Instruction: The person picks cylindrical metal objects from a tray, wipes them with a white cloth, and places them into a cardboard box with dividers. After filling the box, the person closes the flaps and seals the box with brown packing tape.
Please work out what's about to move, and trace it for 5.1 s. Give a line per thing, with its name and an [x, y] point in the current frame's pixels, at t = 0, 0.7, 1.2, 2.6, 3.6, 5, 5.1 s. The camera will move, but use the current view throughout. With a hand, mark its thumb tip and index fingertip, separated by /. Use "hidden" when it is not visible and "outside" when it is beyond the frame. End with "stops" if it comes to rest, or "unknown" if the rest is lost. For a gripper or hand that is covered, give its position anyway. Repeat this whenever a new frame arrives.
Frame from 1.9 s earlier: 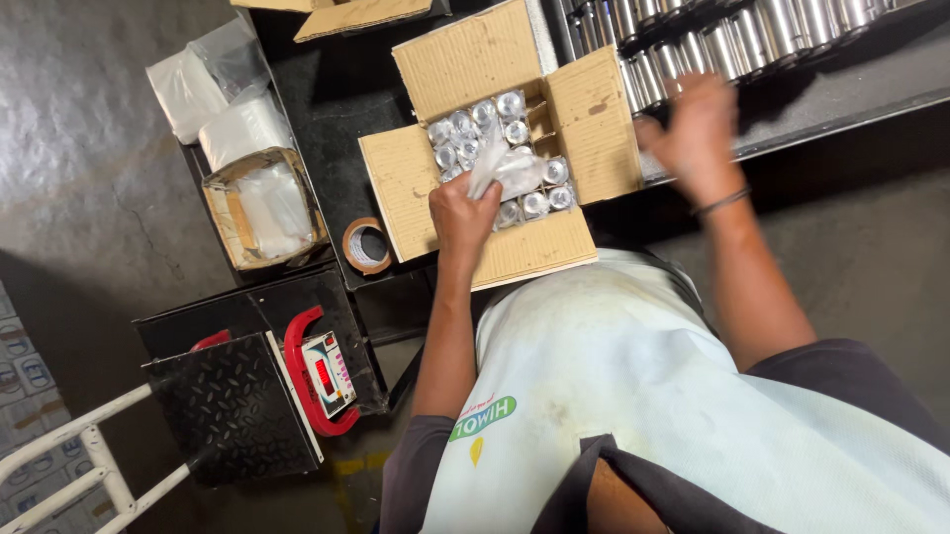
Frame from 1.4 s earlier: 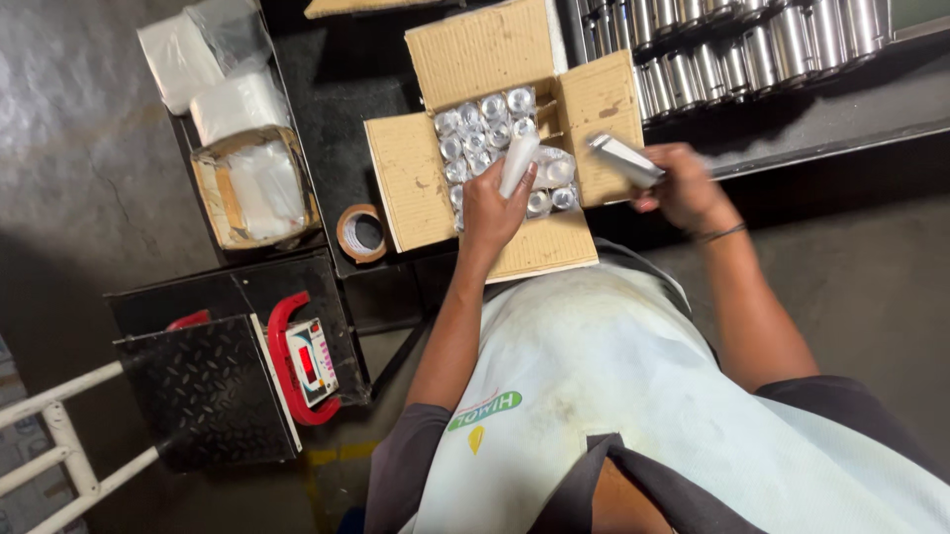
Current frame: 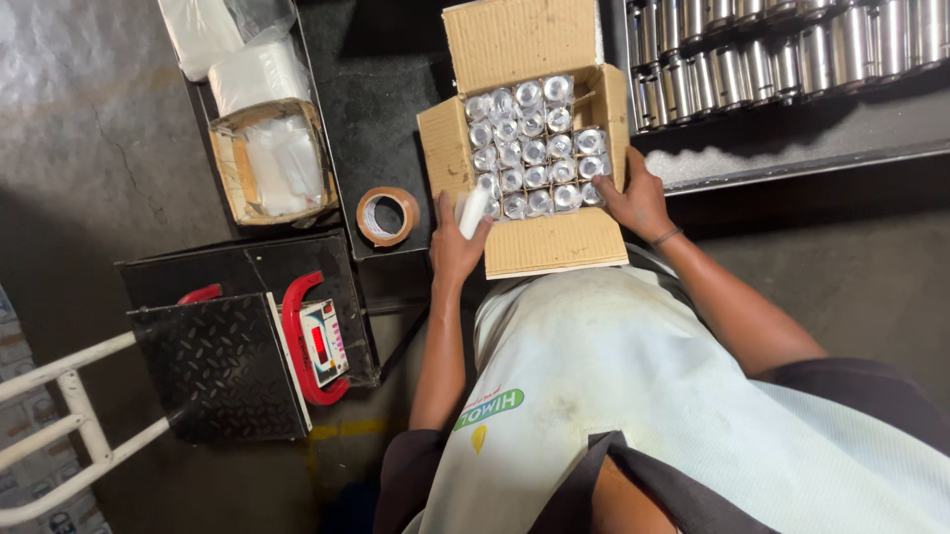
cardboard box with dividers: [536, 150] [548, 151] [559, 139] stops
bunch of white plastic sleeves: [473, 211] [487, 213] [491, 207] [545, 156] [525, 204] [527, 157] [536, 159]
shiny metal cylinder: hidden hidden hidden [743, 72] [602, 97] [609, 110] [609, 110]
left hand: [491, 221]/[441, 190] [515, 230]/[469, 188] [494, 189]/[503, 174] [563, 159]/[553, 167] [530, 164]/[540, 174] [544, 168]/[536, 169] [557, 165]/[548, 159]
right hand: [598, 183]/[625, 148] [622, 191]/[623, 163] [577, 180]/[585, 155] [702, 96]/[736, 93] [600, 119]/[601, 96] [724, 21]/[760, 1] [730, 5]/[756, 6]

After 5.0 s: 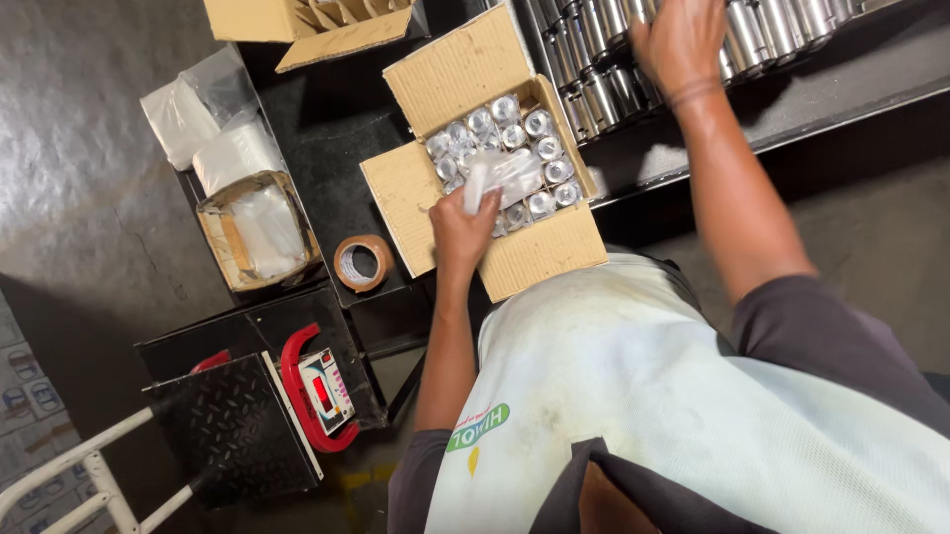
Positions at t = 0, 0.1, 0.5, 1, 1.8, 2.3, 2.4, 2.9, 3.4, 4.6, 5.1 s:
cardboard box with dividers: [502, 166] [502, 166] [502, 166] [502, 166] [502, 166] [497, 162] [492, 179] [487, 202] [506, 206] [500, 208] [497, 222]
brown packing tape roll: [362, 263] [362, 263] [362, 263] [362, 263] [362, 263] [362, 263] [362, 263] [362, 263] [362, 263] [365, 260] [501, 220]
bunch of white plastic sleeves: [475, 185] [483, 186] [552, 193] [475, 250] [509, 236] [512, 232] [494, 244] [417, 236] [476, 231] hidden [503, 275]
shiny metal cylinder: hidden hidden [500, 180] [471, 135] [422, 224] [422, 224] [422, 224] [422, 224] hidden hidden hidden
left hand: [492, 193]/[487, 195] [502, 189]/[495, 184] [541, 196]/[542, 182] [485, 227]/[492, 227] [525, 243]/[504, 226] [515, 182]/[521, 197] [500, 206]/[505, 206] [467, 224]/[384, 207] [486, 205]/[480, 177] [535, 231]/[510, 195] [526, 252]/[511, 226]
right hand: [635, 27]/[664, 3] [637, 12]/[663, 8] [549, 192]/[540, 166] [550, 116]/[540, 76] [586, 162]/[579, 138] [615, 152]/[624, 169] [608, 177]/[622, 199] [547, 71]/[544, 46] [524, 251]/[505, 203] [390, 287]/[380, 281] [523, 245]/[517, 212]

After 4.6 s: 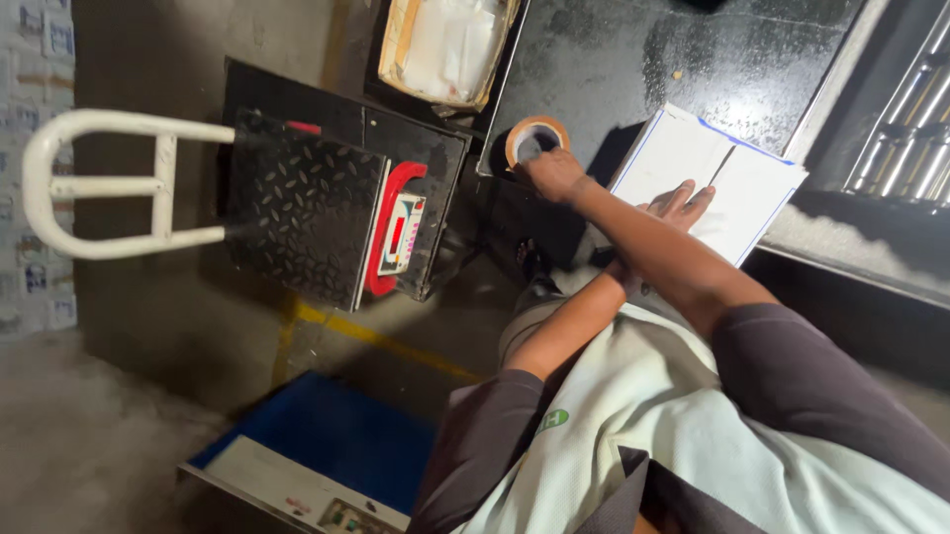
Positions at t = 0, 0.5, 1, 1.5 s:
cardboard box with dividers: [707, 193] [681, 203] stops
brown packing tape roll: [536, 145] [714, 207] [715, 204] [703, 198]
left hand: [701, 235]/[709, 186] [667, 246]/[680, 214] [668, 238]/[679, 207] [694, 237]/[659, 203]
right hand: [523, 185]/[516, 172] [712, 245]/[734, 211] [740, 226]/[769, 201] [720, 121]/[732, 113]

